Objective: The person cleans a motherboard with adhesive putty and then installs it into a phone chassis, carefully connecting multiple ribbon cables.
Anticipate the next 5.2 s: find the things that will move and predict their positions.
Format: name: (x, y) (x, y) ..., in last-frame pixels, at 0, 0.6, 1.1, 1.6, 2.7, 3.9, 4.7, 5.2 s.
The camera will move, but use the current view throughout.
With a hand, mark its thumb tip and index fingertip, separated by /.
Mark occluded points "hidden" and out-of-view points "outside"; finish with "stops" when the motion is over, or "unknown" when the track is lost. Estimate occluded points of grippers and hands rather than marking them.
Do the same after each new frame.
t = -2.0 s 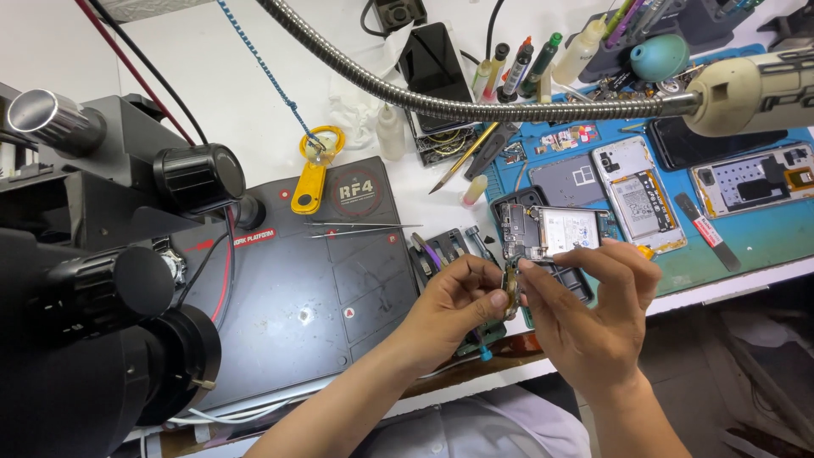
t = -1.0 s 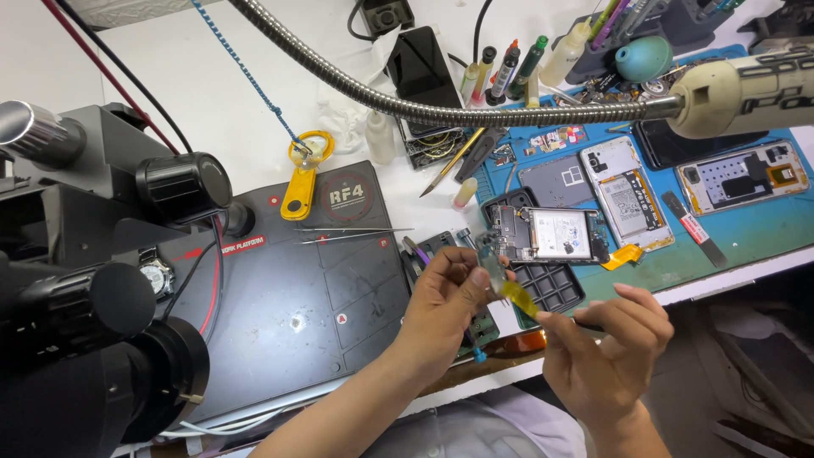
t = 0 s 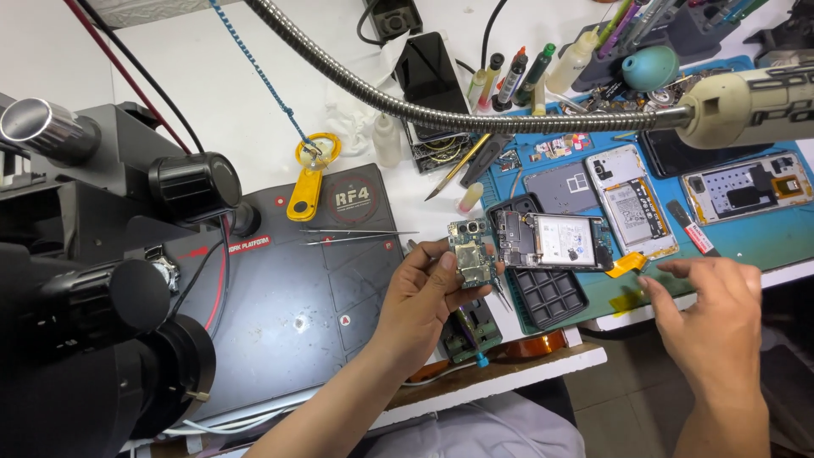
left hand: (449, 256)/(462, 248) (449, 259)/(456, 262) (444, 256)/(453, 257) (455, 255)/(462, 261) (467, 270)/(473, 275) (457, 262)/(467, 259) (469, 271)/(467, 252) (479, 292)/(463, 247)
right hand: (640, 281)/(665, 269) (590, 265)/(610, 243) (577, 256)/(592, 240) (566, 289)/(578, 279) (515, 275)/(479, 256) (558, 269)/(555, 241) (503, 270)/(520, 236) (500, 286)/(518, 234)

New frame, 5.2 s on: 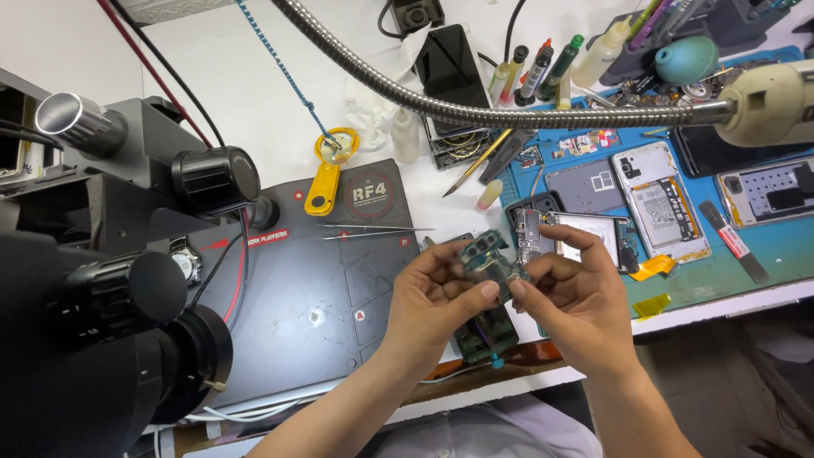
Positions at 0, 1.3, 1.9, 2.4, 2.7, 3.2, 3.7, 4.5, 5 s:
green phone motherboard: (492, 265) (456, 264) (456, 267) (473, 269) (459, 272) (474, 276) (472, 273) hidden hidden
phone chassis with white battery: (575, 240) (575, 240) (575, 240) (575, 240) (575, 240) (573, 241) (575, 232) (516, 306) (532, 319)
left hand: (494, 294)/(479, 247) (456, 257)/(429, 257) (456, 262)/(431, 258) (477, 278)/(457, 247) (418, 253)/(456, 273) (452, 269)/(469, 255) (462, 276)/(470, 253) (494, 291)/(504, 309) (516, 304)/(530, 312)
right hand: (517, 288)/(537, 235) (650, 286)/(672, 250) (634, 274)/(640, 249) (636, 307)/(638, 279) (625, 287)/(622, 250) (595, 281)/(584, 205) (588, 279)/(585, 194) (567, 327)/(601, 250) (571, 296)/(575, 250)

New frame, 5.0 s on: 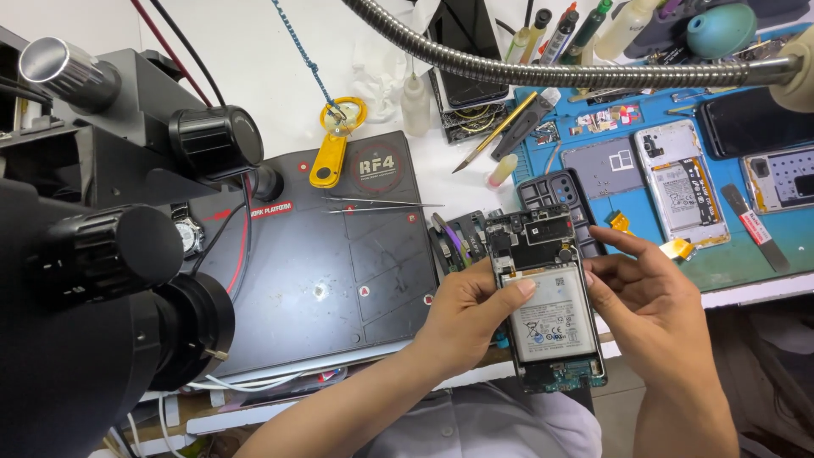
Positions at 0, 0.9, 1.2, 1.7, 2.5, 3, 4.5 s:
green phone motherboard: hidden (603, 251) (638, 237) (582, 253) (621, 250) (552, 239) (545, 246)
phone chassis with white battery: (544, 300) (525, 295) (511, 288) (525, 284) (522, 288) (528, 293) (528, 295)
left hand: (528, 285)/(541, 293) (509, 283)/(525, 276) (495, 272)/(485, 230) (550, 296)/(551, 283) (548, 319)/(543, 262) (532, 302)/(479, 202) (532, 303)/(494, 202)
right hand: (584, 278)/(590, 231) (643, 248)/(681, 211) (690, 238)/(744, 209) (633, 261)/(666, 233) (670, 266)/(678, 255) (602, 241)/(603, 234) (591, 249)/(590, 246)

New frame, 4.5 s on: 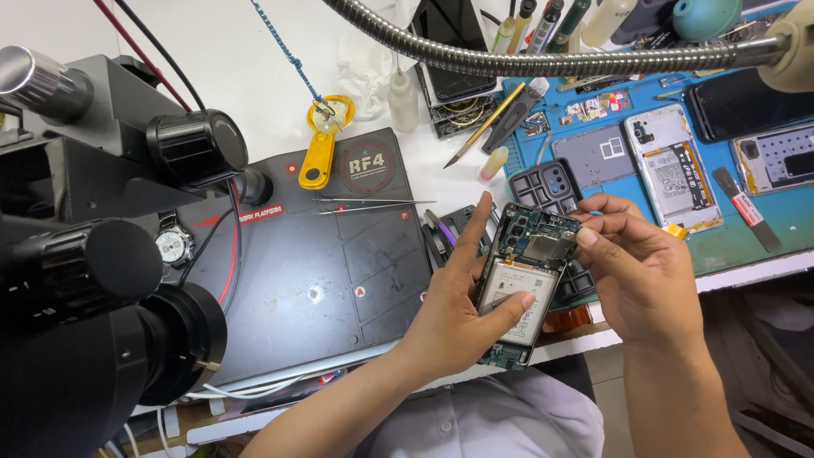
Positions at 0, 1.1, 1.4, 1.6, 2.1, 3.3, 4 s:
green phone motherboard: (538, 238) (542, 246) (543, 244) (544, 245) (533, 242) (506, 235) (514, 244)
phone chassis with white battery: (521, 288) (528, 293) (530, 295) (530, 295) (520, 293) (498, 287) (503, 295)
left hand: (526, 296)/(485, 196) (528, 290)/(512, 219) (533, 292)/(519, 222) (533, 292)/(516, 224) (526, 293)/(493, 210) (497, 280)/(506, 301) (508, 296)/(510, 320)
right hand: (583, 238)/(583, 236) (582, 245)/(604, 237) (560, 253)/(604, 214) (558, 254)/(604, 217) (669, 228)/(655, 231) (567, 275)/(577, 273) (587, 209)/(578, 199)

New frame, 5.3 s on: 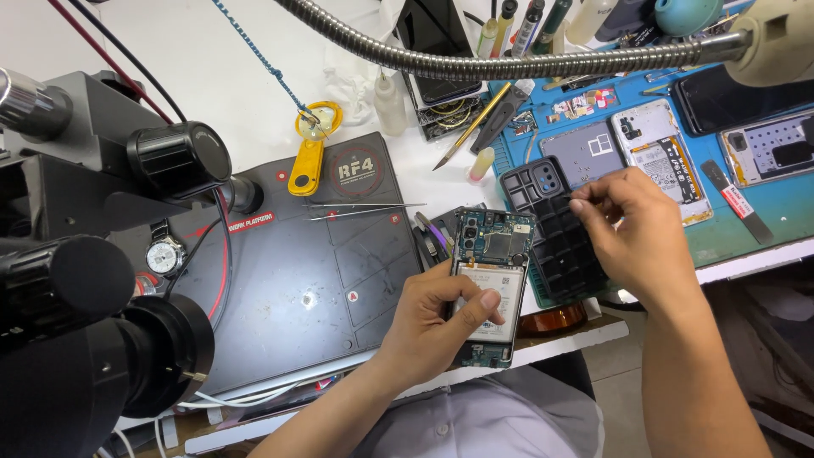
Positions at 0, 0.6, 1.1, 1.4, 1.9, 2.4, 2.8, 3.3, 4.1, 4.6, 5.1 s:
green phone motherboard: (493, 237) (507, 248) (510, 254) (507, 252) (511, 253) (510, 262) (468, 224) (491, 236) (520, 267) stops
phone chassis with white battery: (488, 288) (504, 298) (509, 304) (505, 305) (505, 308) (505, 318) (470, 281) (489, 289) (503, 319) stops
left hand: (494, 296)/(498, 318) (517, 314)/(521, 325) (522, 321)/(520, 334) (512, 312)/(517, 325) (536, 337)/(520, 330) (543, 348)/(518, 343) (497, 300)/(483, 296) (520, 321)/(506, 313) (528, 347)/(503, 341) (526, 340)/(499, 332) (532, 347)/(507, 337)
right hand: (577, 206)/(582, 209) (525, 241)/(527, 245) (526, 233)/(544, 254) (527, 234)/(567, 268) (561, 258)/(520, 244) (577, 274)/(531, 254) (584, 275)/(585, 267) (564, 276)/(569, 270) (546, 288)/(552, 286) (544, 274)/(540, 263) (517, 278)/(533, 268)

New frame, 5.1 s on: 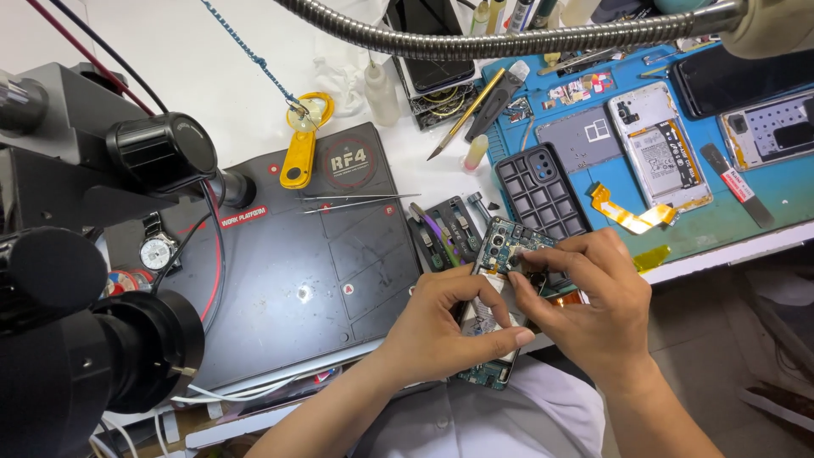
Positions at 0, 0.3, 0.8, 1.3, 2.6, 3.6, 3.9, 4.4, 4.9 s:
green phone motherboard: (514, 248) (512, 247) (510, 248) (523, 250) (537, 270) (537, 269) (523, 259) (469, 216) (463, 210)
phone chassis with white battery: (501, 303) (500, 303) (499, 304) (506, 301) (516, 313) (517, 314) (511, 307) (470, 271) (469, 266)
orange ribbon cable: (630, 218) (630, 218) (630, 218) (630, 218) (630, 218) (630, 218) (630, 218) (617, 214) (597, 225)
left hand: (528, 336)/(502, 326) (528, 338)/(503, 327) (529, 340)/(504, 330) (532, 341)/(505, 329) (524, 346)/(514, 352) (526, 350)/(516, 355) (530, 334)/(504, 341) (494, 290)/(468, 295) (487, 276)/(483, 265)
right hand: (513, 267)/(528, 256) (510, 267)/(519, 257) (509, 265)/(516, 254) (531, 267)/(563, 219) (510, 288)/(499, 273) (511, 287)/(500, 275) (499, 279)/(496, 267) (661, 227)/(627, 207) (615, 248)/(619, 233)

